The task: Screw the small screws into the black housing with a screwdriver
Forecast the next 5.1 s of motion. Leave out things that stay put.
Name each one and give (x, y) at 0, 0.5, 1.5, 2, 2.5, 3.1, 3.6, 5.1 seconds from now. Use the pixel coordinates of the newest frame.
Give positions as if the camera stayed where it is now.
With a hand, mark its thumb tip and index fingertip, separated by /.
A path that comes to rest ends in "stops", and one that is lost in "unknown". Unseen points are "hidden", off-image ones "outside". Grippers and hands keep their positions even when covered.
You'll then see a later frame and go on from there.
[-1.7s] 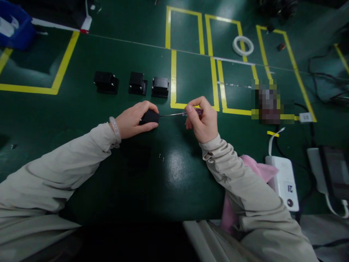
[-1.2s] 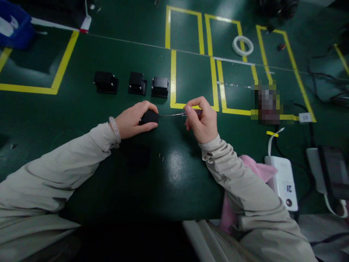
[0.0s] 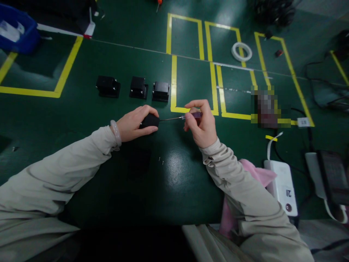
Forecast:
right hand: (185, 113)/(186, 108) (186, 111)/(187, 110) (186, 112)/(187, 115) (187, 111)/(188, 116) (185, 111)/(187, 116) (185, 113)/(186, 110) (186, 112)/(187, 114) (185, 113)/(187, 110)

